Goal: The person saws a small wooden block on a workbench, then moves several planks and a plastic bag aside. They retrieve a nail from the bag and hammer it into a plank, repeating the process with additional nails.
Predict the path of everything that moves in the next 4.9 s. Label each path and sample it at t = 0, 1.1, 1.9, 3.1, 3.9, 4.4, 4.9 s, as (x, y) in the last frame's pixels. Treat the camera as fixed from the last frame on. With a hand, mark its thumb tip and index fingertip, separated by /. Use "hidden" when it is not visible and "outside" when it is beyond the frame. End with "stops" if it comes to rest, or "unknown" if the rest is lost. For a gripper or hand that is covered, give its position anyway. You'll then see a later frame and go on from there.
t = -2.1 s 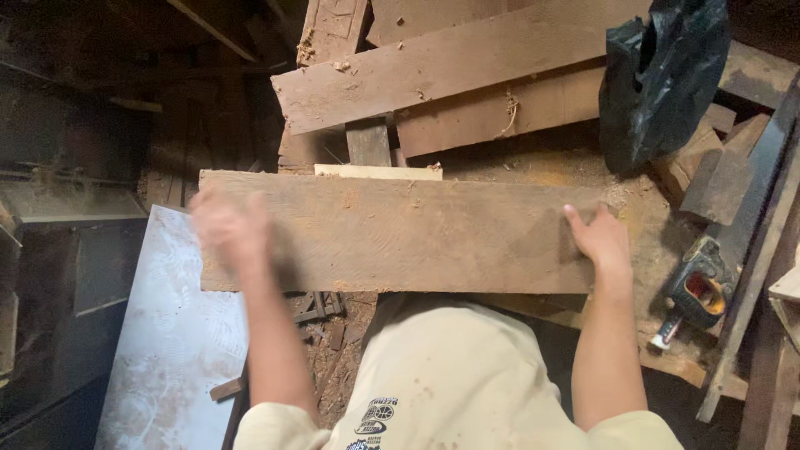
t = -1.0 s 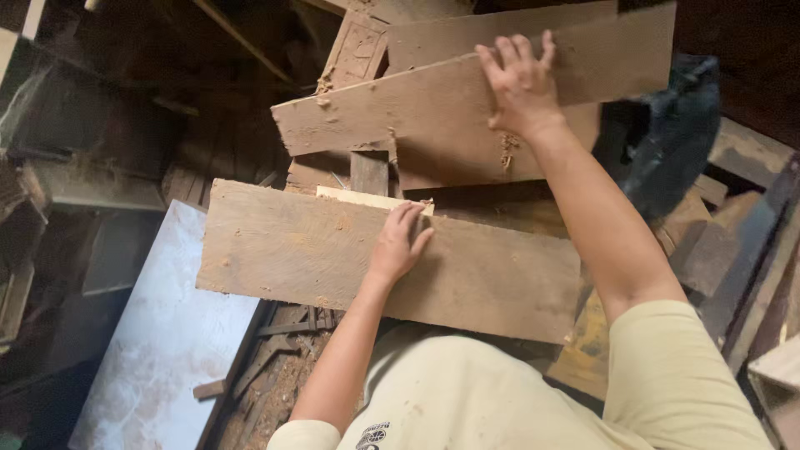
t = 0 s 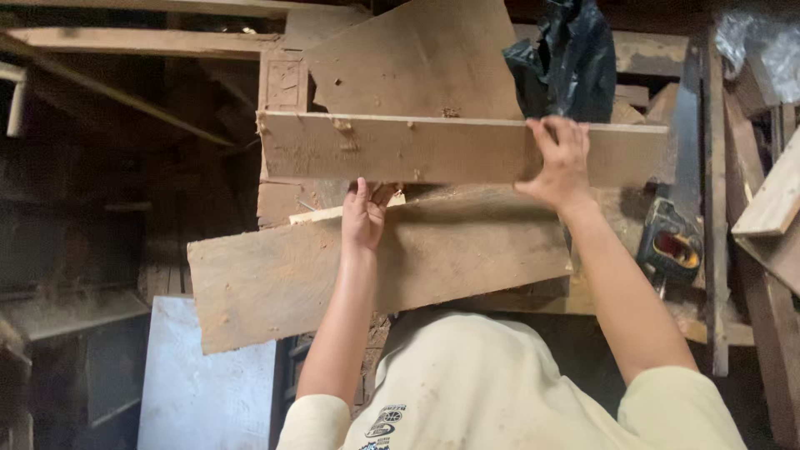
wide brown wooden plank: (381, 266) (381, 266) (381, 266) (400, 205) (391, 172) (393, 165) (366, 189)
long narrow reddish plank: (462, 150) (554, 208) (522, 195) (651, 163) (706, 209) (692, 202) (667, 189)
left hand: (358, 179)/(370, 173) (441, 213)/(453, 238) (416, 210)/(427, 221) (497, 225)/(539, 197) (493, 124)/(513, 90) (496, 144)/(514, 110) (472, 222)/(457, 195)
right hand: (519, 181)/(530, 124) (592, 249)/(580, 252) (567, 210)/(547, 216) (669, 184)/(651, 175) (746, 241)/(729, 225) (747, 229)/(731, 212) (695, 210)/(677, 192)

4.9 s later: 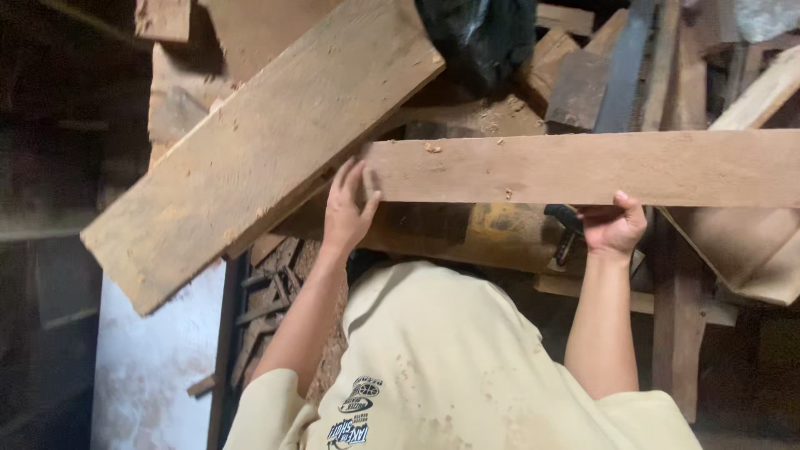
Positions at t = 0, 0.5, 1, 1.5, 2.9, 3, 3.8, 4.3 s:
wide brown wooden plank: (265, 148) (265, 148) (265, 148) (265, 148) (282, 160) (293, 168) (463, 230) (513, 219)
long narrow reddish plank: (594, 169) (590, 205) (532, 182) (329, 38) (281, 27) stops
left hand: (376, 194)/(360, 162) (378, 190)/(369, 166) (319, 199)/(312, 179) (196, 162)/(159, 150) (100, 264)/(140, 267) (87, 258)/(129, 260) (257, 164)/(263, 193) (304, 149)/(301, 174)
right hand: (621, 195)/(610, 171) (617, 231)/(612, 206) (596, 208)/(597, 172) (364, 15)/(351, 25) (438, 46)/(453, 76) (473, 69)/(480, 101) (687, 276)/(660, 291) (728, 258)/(697, 273)

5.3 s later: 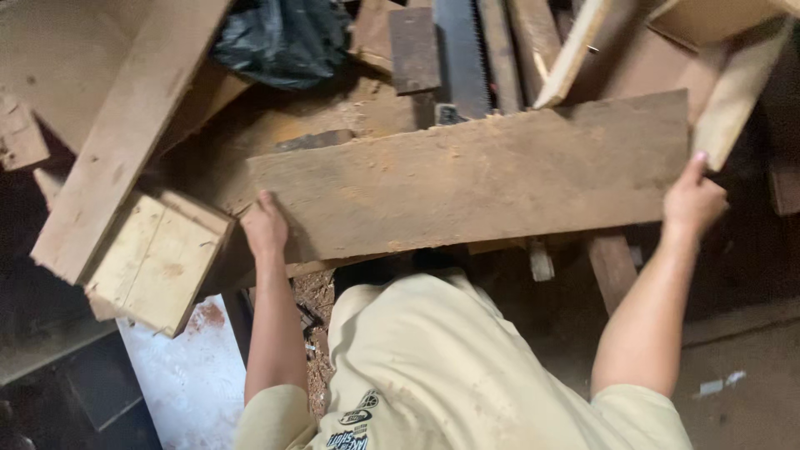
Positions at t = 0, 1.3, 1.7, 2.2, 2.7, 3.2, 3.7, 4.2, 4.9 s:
wide brown wooden plank: (475, 179) (447, 222) (454, 229) (426, 234) (369, 239) (396, 219) (390, 217) (397, 241) (397, 241)
pale wooden box: (158, 260) (158, 260) (158, 260) (158, 260) (158, 260) (158, 260) (158, 260) (158, 260) (156, 286)
dark wooden block: (295, 144) (290, 178) (310, 177) (303, 172) (263, 191) (241, 206) (214, 214) (179, 249) (179, 249)
left hand: (263, 191)/(265, 203) (275, 173)/(281, 163) (299, 164)/(306, 167) (298, 156)/(284, 168) (268, 281)/(264, 255) (304, 283)/(273, 255) (304, 281)/(272, 254) (286, 287)/(260, 267) (232, 312)/(236, 321)
right hand: (699, 153)/(678, 179) (338, 293)/(340, 284) (333, 299)/(336, 284) (308, 305)/(306, 288) (336, 216)/(352, 191) (351, 149)/(393, 159) (346, 146)/(383, 157) (299, 161)/(320, 150) (237, 284)/(236, 240)

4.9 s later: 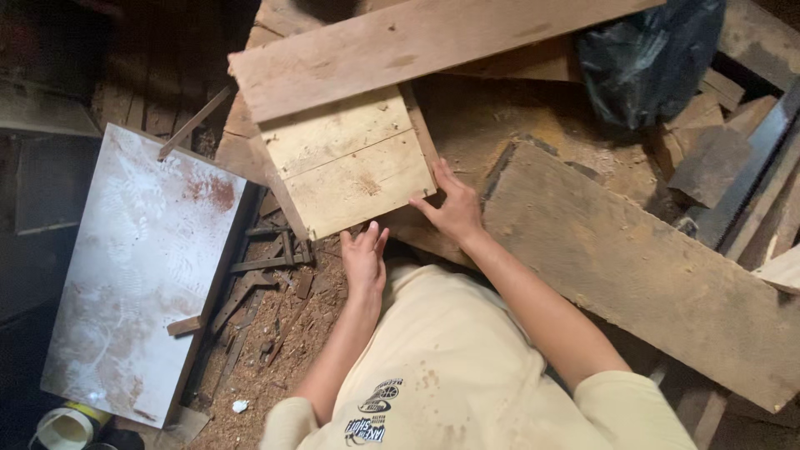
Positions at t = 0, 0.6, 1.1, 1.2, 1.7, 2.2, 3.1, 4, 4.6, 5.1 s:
wide brown wooden plank: (638, 273) (638, 273) (654, 256) (661, 254) (625, 247) (586, 219) (582, 240) (589, 269) (579, 259) (568, 237)
pale wooden box: (348, 156) (311, 124) (295, 122) stops
dark wooden block: (500, 169) (500, 169) (500, 159) (496, 161) (479, 174) (424, 181) (419, 155) stops
left hand: (373, 223)/(342, 230) (306, 207)/(279, 201) (452, 229)/(446, 224) (455, 230)/(447, 226) (457, 233)/(459, 232) (421, 231)/(412, 225) (448, 250)/(455, 252) (421, 249)/(421, 260) (431, 244)/(433, 255) (450, 244)/(454, 253)
right hand: (411, 203)/(436, 162) (391, 215)/(399, 175) (563, 145)/(581, 126) (534, 150)/(556, 127) (516, 149)/(530, 133) (469, 134)/(488, 125) (651, 229)/(663, 223) (660, 343)/(643, 349) (648, 337)/(631, 334) (645, 322)/(629, 326)

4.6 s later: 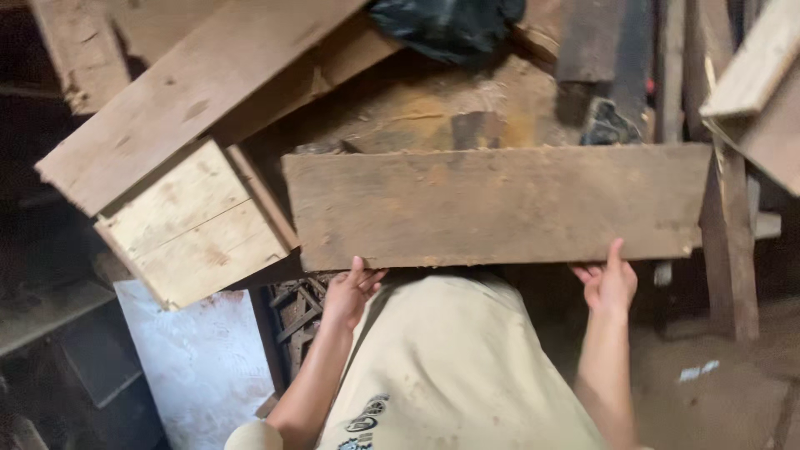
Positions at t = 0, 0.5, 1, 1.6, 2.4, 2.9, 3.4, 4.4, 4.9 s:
wide brown wooden plank: (498, 206) (481, 189) (446, 198) (434, 201) (396, 208) (405, 204) (407, 202) stops
left hand: (356, 260)/(370, 267) (368, 254)/(382, 258) (332, 283)/(325, 275) (343, 259)/(356, 265) (331, 276)/(276, 273) (338, 272)/(291, 266) (341, 271)/(292, 265) (335, 273)/(285, 255) (337, 272)/(287, 255)
right hand: (614, 244)/(602, 246) (604, 231)/(599, 239) (464, 175)/(494, 138) (313, 154)/(347, 140) (302, 154)/(325, 138) (294, 156)/(315, 137) stops

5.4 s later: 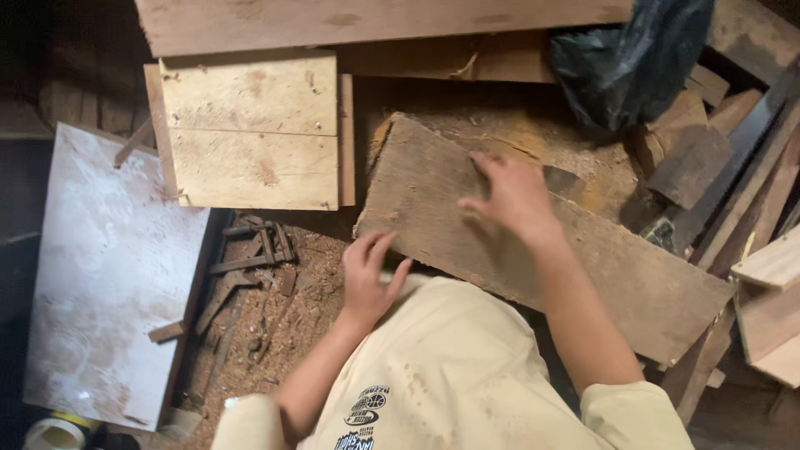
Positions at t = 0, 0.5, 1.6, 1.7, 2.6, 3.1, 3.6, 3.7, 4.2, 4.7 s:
wide brown wooden plank: (535, 235) (571, 249) (615, 264) stops
black plastic bag: (628, 63) (628, 63) (706, 54) (740, 58) (670, 122) (647, 152) (737, 189) (728, 193) (702, 186) (759, 200)
left hand: (410, 265)/(388, 229) (440, 243)/(436, 182) (442, 238)/(440, 175) (441, 236)/(439, 173) (579, 109)/(584, 73) (567, 97)/(562, 75) (634, 171)/(673, 121) (620, 189)/(650, 136) (608, 193)/(628, 143) (652, 201)/(686, 158)
right hand: (459, 206)/(475, 151) (457, 216)/(471, 155) (719, 96)/(714, 95) (748, 112)/(750, 107) (646, 167)/(680, 133) (687, 193)/(703, 163) (705, 225)/(704, 204) (708, 221)/(707, 203) (688, 196)/(724, 182) (689, 202)/(701, 192)

